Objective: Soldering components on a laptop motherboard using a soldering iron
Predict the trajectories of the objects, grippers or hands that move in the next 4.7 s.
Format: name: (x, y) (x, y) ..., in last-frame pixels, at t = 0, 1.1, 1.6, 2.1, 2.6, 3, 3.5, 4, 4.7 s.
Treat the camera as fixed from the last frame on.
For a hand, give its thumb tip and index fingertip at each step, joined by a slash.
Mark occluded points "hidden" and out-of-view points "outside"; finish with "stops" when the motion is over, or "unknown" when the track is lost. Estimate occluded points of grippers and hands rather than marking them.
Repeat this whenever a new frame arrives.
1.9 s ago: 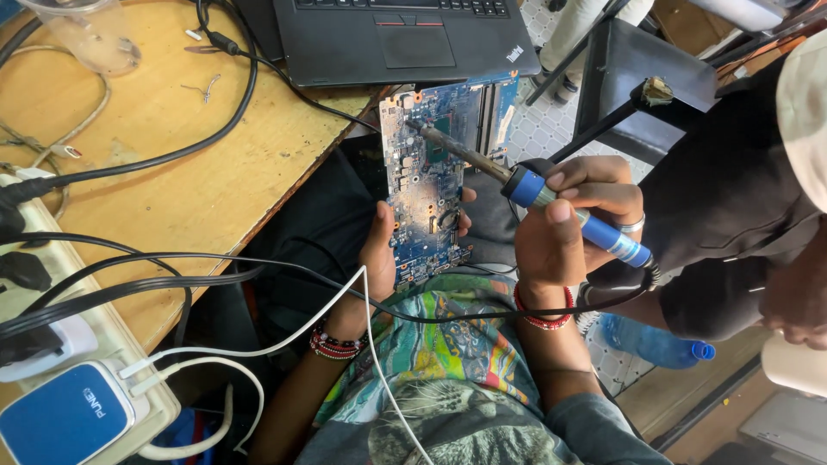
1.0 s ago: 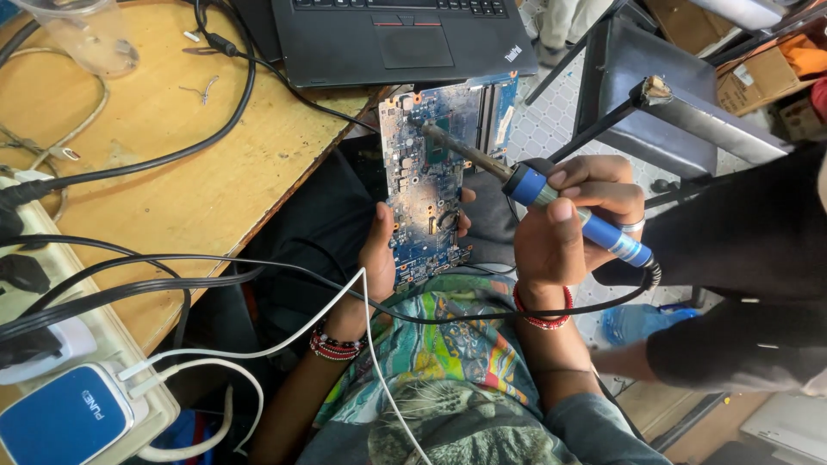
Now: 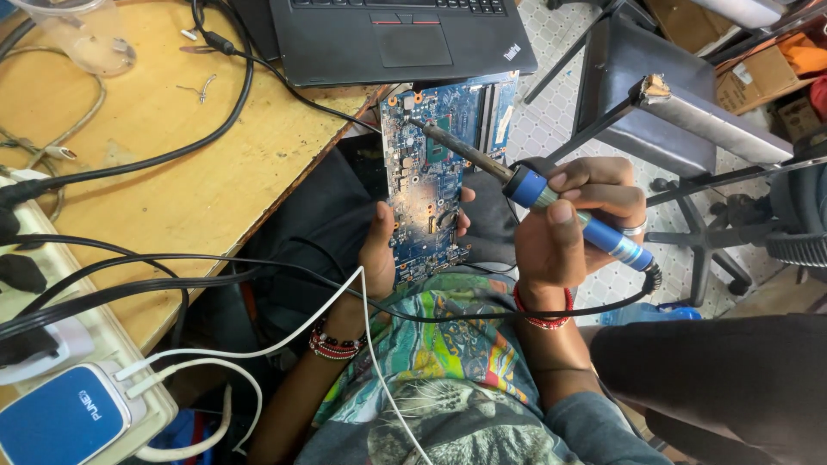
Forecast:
blue laptop motherboard: (437, 173) (438, 173) (434, 176) (435, 165) (428, 150) (430, 142) (432, 143) (429, 148) (429, 150)
blue-handled soldering iron: (530, 187) (530, 188) (526, 189) (583, 151) (572, 21) (568, 47) (566, 28) (574, 18) (576, 26)
left hand: (372, 193)/(464, 197) (360, 208)/(465, 192) (359, 209)/(460, 196) (389, 197)/(449, 185) (388, 175)/(441, 179) (397, 160)/(437, 164) (399, 156)/(440, 163) (396, 159)/(440, 163) (397, 165)/(437, 161)
right hand: (558, 206)/(576, 205) (555, 208)/(573, 206) (556, 207)/(572, 207) (605, 175)/(621, 178) (577, 51)/(592, 47) (564, 76)/(580, 65) (535, 60)/(565, 50) (531, 52)/(568, 40) (533, 58)/(572, 43)

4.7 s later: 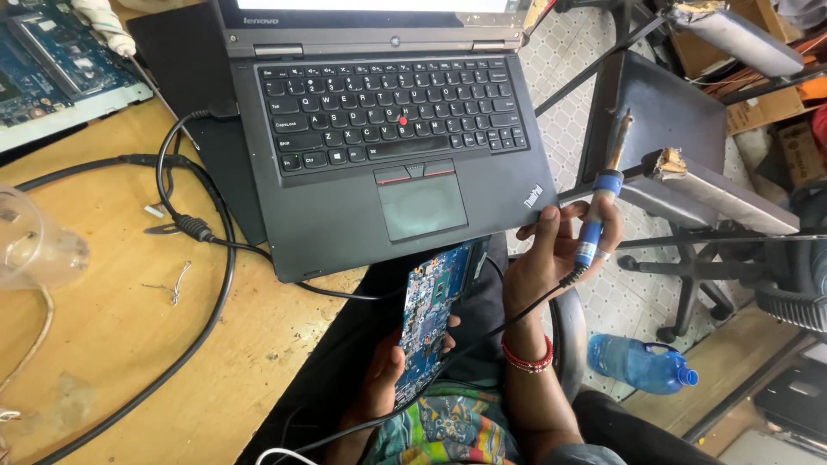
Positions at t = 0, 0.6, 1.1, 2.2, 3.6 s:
blue laptop motherboard: (432, 310) (434, 314) (438, 319) (455, 354) (433, 392)
blue-handled soldering iron: (607, 185) (605, 188) (603, 189) (630, 279) outside
left hand: (395, 351)/(439, 308) (397, 353)/(443, 315) (406, 352)/(446, 319) (431, 393)/(465, 350) (382, 425)/(445, 387)
right hand: (555, 209)/(602, 203) (554, 213)/(602, 205) (552, 216)/(603, 204) (584, 321)/(610, 298) outside

